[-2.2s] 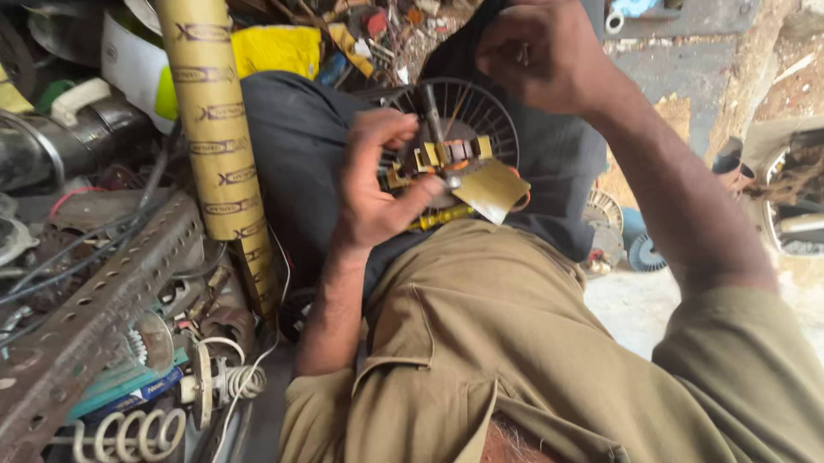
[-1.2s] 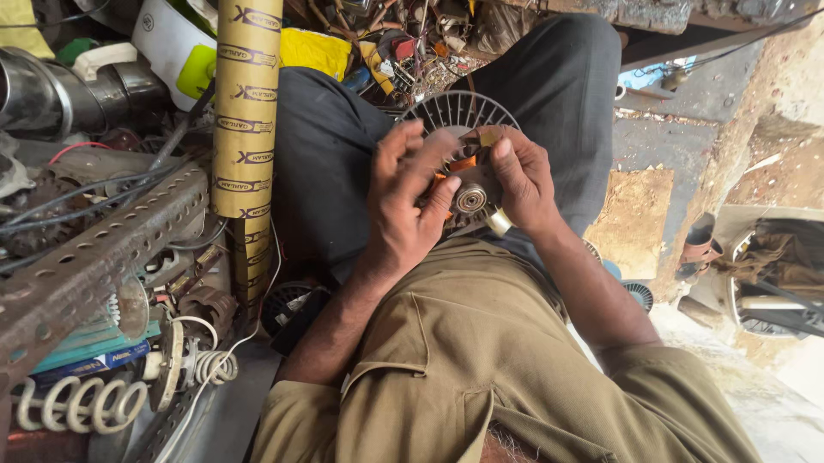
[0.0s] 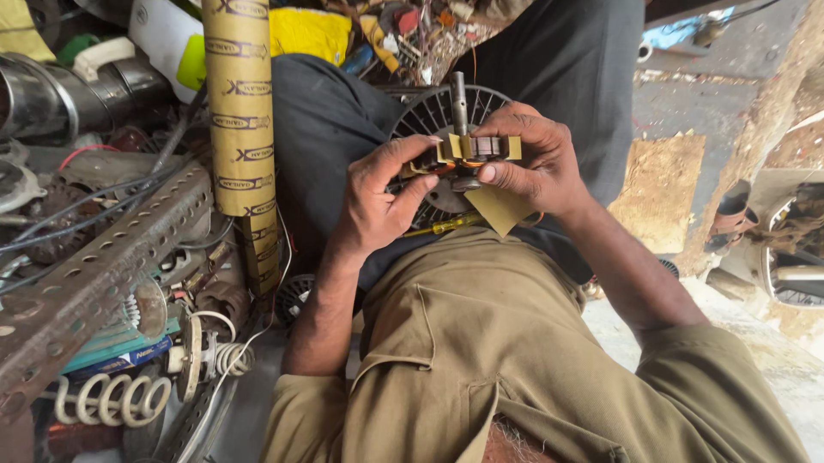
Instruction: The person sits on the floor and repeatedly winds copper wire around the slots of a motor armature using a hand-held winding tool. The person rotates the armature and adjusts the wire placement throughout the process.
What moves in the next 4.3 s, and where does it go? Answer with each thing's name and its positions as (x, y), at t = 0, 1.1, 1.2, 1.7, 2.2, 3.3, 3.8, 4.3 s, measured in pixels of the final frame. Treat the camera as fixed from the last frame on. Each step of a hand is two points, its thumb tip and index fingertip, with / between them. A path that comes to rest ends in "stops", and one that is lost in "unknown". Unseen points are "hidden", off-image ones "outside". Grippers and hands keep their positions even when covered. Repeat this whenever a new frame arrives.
thin copper wire: (474, 64) hidden hidden (529, 44) (484, 49) hidden hidden hidden
left hand: (433, 176)/(428, 139) (457, 172)/(439, 171) (443, 153)/(417, 135) (486, 176)/(488, 164) (504, 111)/(493, 97) (498, 112)/(480, 97) (508, 95)/(487, 84) (457, 125)/(445, 125)
right hand: (482, 177)/(481, 138) (492, 133)/(480, 134) (496, 128)/(491, 121) (496, 207)/(496, 187) (527, 204)/(508, 190) (526, 128)/(511, 123) (499, 80)/(507, 77) (495, 87)/(498, 74)

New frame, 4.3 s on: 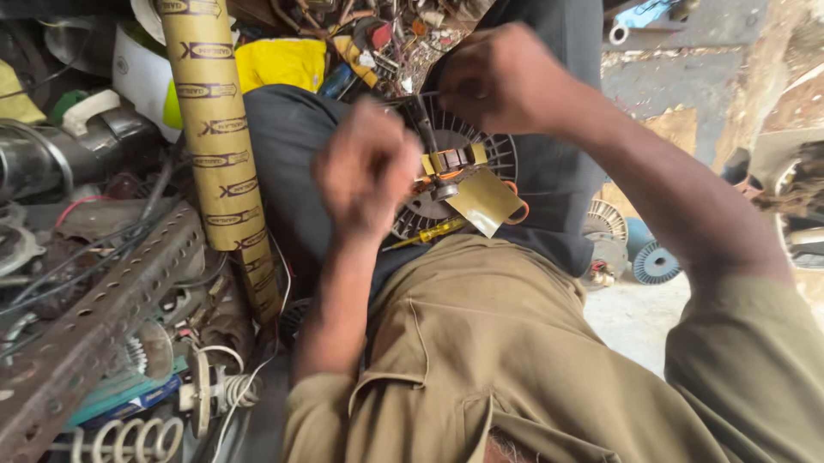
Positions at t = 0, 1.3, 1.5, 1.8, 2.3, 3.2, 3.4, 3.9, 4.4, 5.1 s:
thin copper wire: hidden hidden hidden hidden (417, 127) (443, 71) (449, 58) (451, 76) (409, 91) (425, 114)
left hand: (409, 145)/(399, 146) (458, 112)/(445, 104) (449, 165)/(446, 154) (423, 134)/(409, 137) (417, 178)/(406, 185) (457, 107)/(443, 99) (426, 199)/(427, 196) (441, 185)/(440, 178) (440, 118)/(437, 114) (449, 93)/(442, 92)
right hand: (446, 102)/(447, 89) (479, 101)/(476, 90) (464, 243)/(446, 233) (439, 100)/(436, 88) (424, 124)/(420, 115) (504, 200)/(485, 193) (456, 163)/(433, 152) (468, 200)/(450, 195) (493, 222)/(469, 204) (488, 116)/(482, 94)

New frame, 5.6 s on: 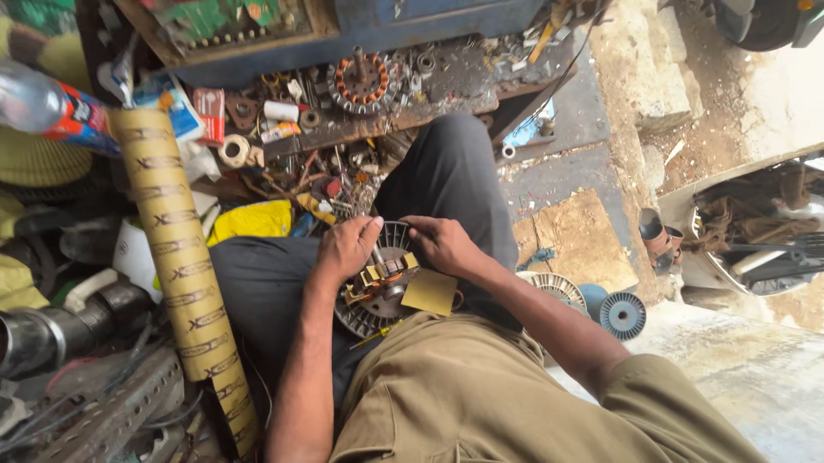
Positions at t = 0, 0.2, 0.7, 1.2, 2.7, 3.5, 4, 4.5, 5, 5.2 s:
motor armature with steel shaft: (382, 274) (382, 274) (397, 246) (397, 229) (405, 237) stops
thin copper wire: (393, 221) (388, 242) hidden hidden hidden hidden hidden (403, 159) (405, 171) (408, 164)
left hand: (378, 224)/(372, 237) (375, 246)/(371, 249) (385, 257)/(383, 246) (394, 240)/(387, 233) (410, 198)/(399, 198) (421, 214)/(414, 207) (405, 192)/(393, 193) (397, 251)/(390, 248) (411, 276)/(406, 274) (406, 214)/(391, 217)
right hand: (413, 234)/(404, 224) (406, 250)/(398, 240) (425, 251)/(431, 232) (418, 232)/(417, 222) (416, 183)/(420, 176) (445, 213)/(441, 209) (423, 178)/(422, 177) (406, 203)/(405, 199) (418, 236)/(403, 230) (423, 196)/(420, 189)

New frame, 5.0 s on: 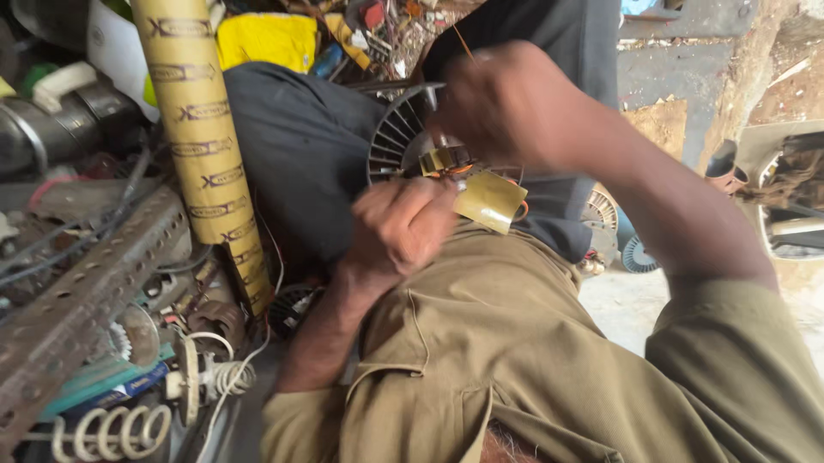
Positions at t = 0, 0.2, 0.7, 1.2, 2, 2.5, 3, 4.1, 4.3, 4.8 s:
thin copper wire: (463, 42) (469, 31) outside (467, 38) (484, 17) (496, 3) hidden (487, 114) hidden hidden
left hand: (445, 203)/(440, 200) (455, 118)/(432, 118) (439, 162)/(427, 161) (440, 202)/(434, 195) (471, 106)/(450, 104) (435, 153)/(424, 150) (450, 210)/(453, 204) (460, 122)/(453, 115) (444, 177)/(443, 169) (469, 94)/(451, 85)
right hand: (462, 147)/(443, 136) (477, 83)/(475, 72) (464, 93)/(461, 84) (463, 146)/(450, 138) (481, 82)/(485, 71) (457, 82)/(452, 67) (478, 198)/(484, 181) (504, 211)/(508, 204) (502, 221)/(485, 204) (510, 177)/(510, 170)

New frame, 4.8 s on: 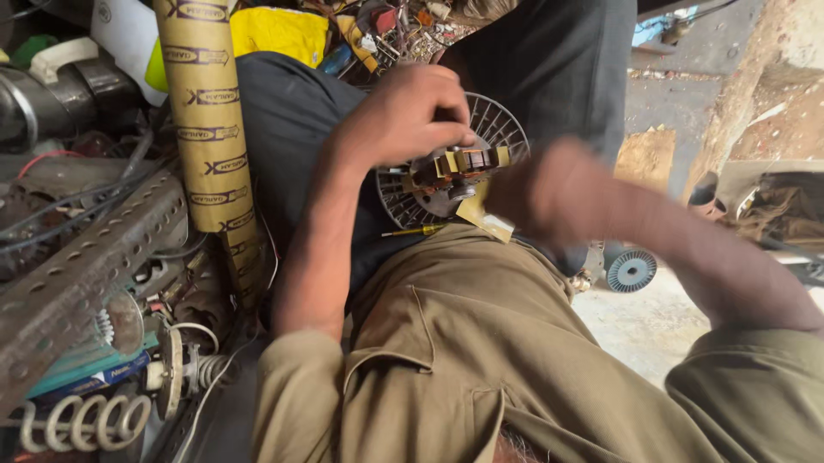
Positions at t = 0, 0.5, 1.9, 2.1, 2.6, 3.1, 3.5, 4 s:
thin copper wire: hidden hidden hidden (498, 44) (490, 64) (484, 71) (513, 65) hidden
left hand: (485, 121)/(468, 111) (485, 136)/(467, 123) (477, 152)/(474, 142) (434, 177)/(424, 174) (455, 223)/(449, 213) (472, 194)/(466, 184) (478, 148)/(470, 133) (490, 122)/(467, 115)
right hand: (516, 202)/(516, 194) (499, 132)/(496, 127) (515, 229)/(492, 215) (467, 123)/(463, 114) (468, 159)/(453, 150) (500, 222)/(488, 207) (516, 173)/(512, 164) (492, 107)/(493, 100)

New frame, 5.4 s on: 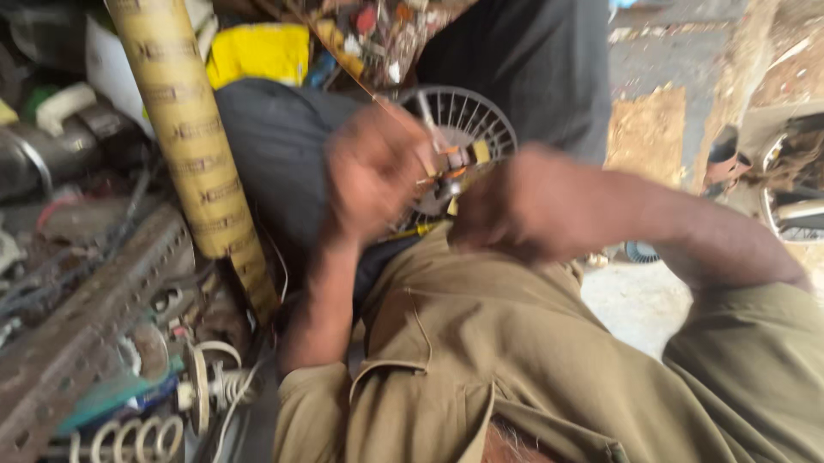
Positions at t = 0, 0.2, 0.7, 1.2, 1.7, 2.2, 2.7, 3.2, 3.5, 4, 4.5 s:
thin copper wire: (360, 84) (453, 17) (464, 49) hidden hidden hidden hidden (456, 28) (421, 75) hidden hidden
left hand: (429, 144)/(424, 138) (429, 179)/(414, 188) (445, 207)/(438, 200) (446, 146)/(438, 140) (464, 112)/(451, 100) (470, 119)/(443, 111) (441, 134)/(423, 134) (418, 176)/(409, 184) (456, 126)/(444, 120) (473, 138)/(451, 121) (455, 112)/(436, 111)
right hand: (503, 247)/(466, 233) (445, 113)/(437, 106) (459, 162)/(451, 152) (484, 231)/(468, 222) (504, 193)/(475, 183) (485, 112)/(482, 109) (445, 105)/(448, 95) (440, 113)/(435, 103) (501, 208)/(480, 199) (492, 137)/(474, 130) (461, 79)/(462, 70)

